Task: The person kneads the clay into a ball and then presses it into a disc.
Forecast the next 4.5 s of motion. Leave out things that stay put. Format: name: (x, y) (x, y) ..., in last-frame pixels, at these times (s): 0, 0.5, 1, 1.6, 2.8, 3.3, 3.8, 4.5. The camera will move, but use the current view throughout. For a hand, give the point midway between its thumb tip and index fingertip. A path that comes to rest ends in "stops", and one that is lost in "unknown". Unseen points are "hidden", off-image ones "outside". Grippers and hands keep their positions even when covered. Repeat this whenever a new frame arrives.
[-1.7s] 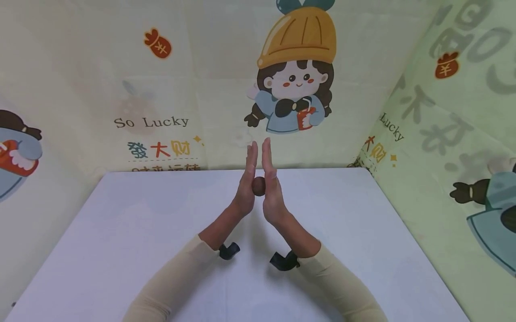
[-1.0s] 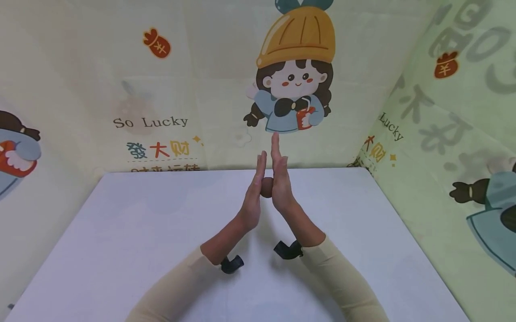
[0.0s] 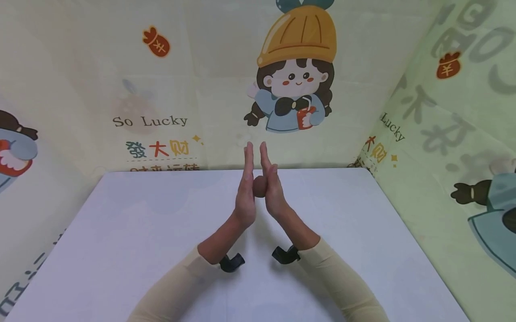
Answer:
brown clay ball: (260, 186) (251, 188) (248, 188) (251, 187) (269, 189) (265, 189) (258, 188) (251, 186)
left hand: (248, 159) (236, 150) (232, 144) (239, 149) (263, 168) (258, 163) (247, 150) (240, 144)
right hand: (268, 153) (258, 162) (255, 169) (260, 164) (281, 144) (275, 151) (267, 160) (261, 166)

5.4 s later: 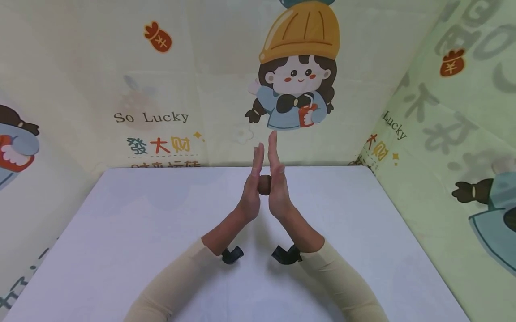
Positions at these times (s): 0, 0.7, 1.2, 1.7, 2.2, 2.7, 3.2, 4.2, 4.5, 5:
brown clay ball: (264, 184) (269, 191) (267, 192) (257, 186) (249, 185) (250, 185) (260, 187) (263, 190) (262, 190) (254, 187)
left hand: (259, 157) (264, 170) (259, 167) (247, 151) (234, 142) (240, 145) (253, 154) (255, 163) (251, 160) (242, 148)
right hand: (276, 147) (281, 148) (275, 156) (267, 158) (257, 166) (258, 164) (268, 153) (272, 149) (271, 153) (262, 157)

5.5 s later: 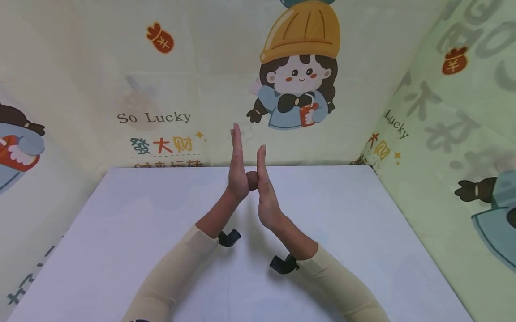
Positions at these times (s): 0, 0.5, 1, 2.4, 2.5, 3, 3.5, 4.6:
brown clay ball: (252, 180) (256, 182) (263, 186) (260, 183) (259, 182) (255, 181) (254, 182) (258, 183)
left hand: (237, 136) (247, 147) (260, 158) (250, 151) (248, 149) (242, 142) (241, 140) (253, 153)
right hand: (260, 160) (264, 156) (273, 148) (269, 150) (268, 151) (264, 154) (261, 160) (268, 151)

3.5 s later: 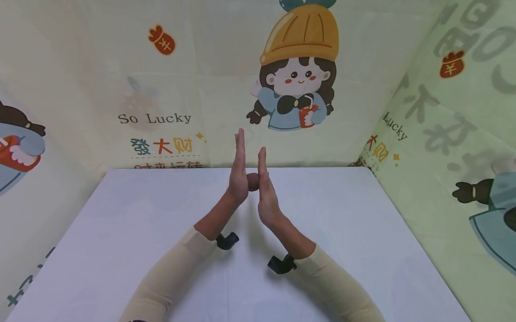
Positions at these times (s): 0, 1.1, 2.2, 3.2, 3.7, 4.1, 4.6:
brown clay ball: (253, 182) (258, 183) (265, 182) (256, 179) (252, 181) (256, 180) (263, 186)
left hand: (241, 140) (252, 153) (259, 160) (245, 142) (244, 141) (251, 147) (260, 160)
right hand: (261, 160) (267, 151) (275, 143) (265, 155) (260, 159) (264, 155) (273, 148)

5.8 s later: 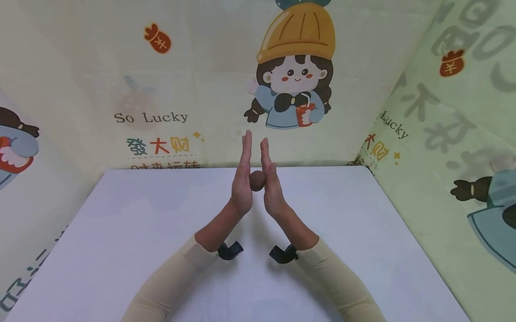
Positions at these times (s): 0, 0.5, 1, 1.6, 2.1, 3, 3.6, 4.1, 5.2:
brown clay ball: (257, 181) (251, 180) (252, 179) (260, 180) (266, 181) (257, 179) (251, 179) (259, 180) (272, 180)
left hand: (246, 145) (239, 137) (245, 142) (257, 152) (263, 160) (247, 144) (243, 139) (254, 148) (267, 158)
right hand: (267, 151) (259, 160) (259, 155) (268, 144) (276, 137) (265, 149) (258, 158) (268, 152) (284, 137)

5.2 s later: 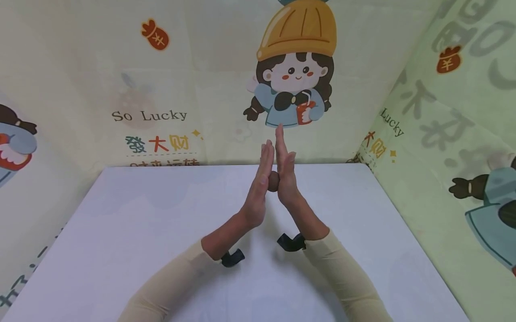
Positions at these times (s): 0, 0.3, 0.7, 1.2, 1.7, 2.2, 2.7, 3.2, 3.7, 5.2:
brown clay ball: (273, 181) (267, 179) (259, 180) (254, 180) (254, 180) (264, 184) (267, 182) (263, 181) (262, 184) (254, 178)
left hand: (268, 159) (260, 150) (251, 144) (243, 137) (246, 143) (259, 157) (260, 160) (255, 158) (252, 153) (246, 138)
right hand: (285, 138) (276, 143) (269, 150) (261, 160) (259, 160) (270, 149) (273, 141) (271, 144) (269, 151) (262, 157)

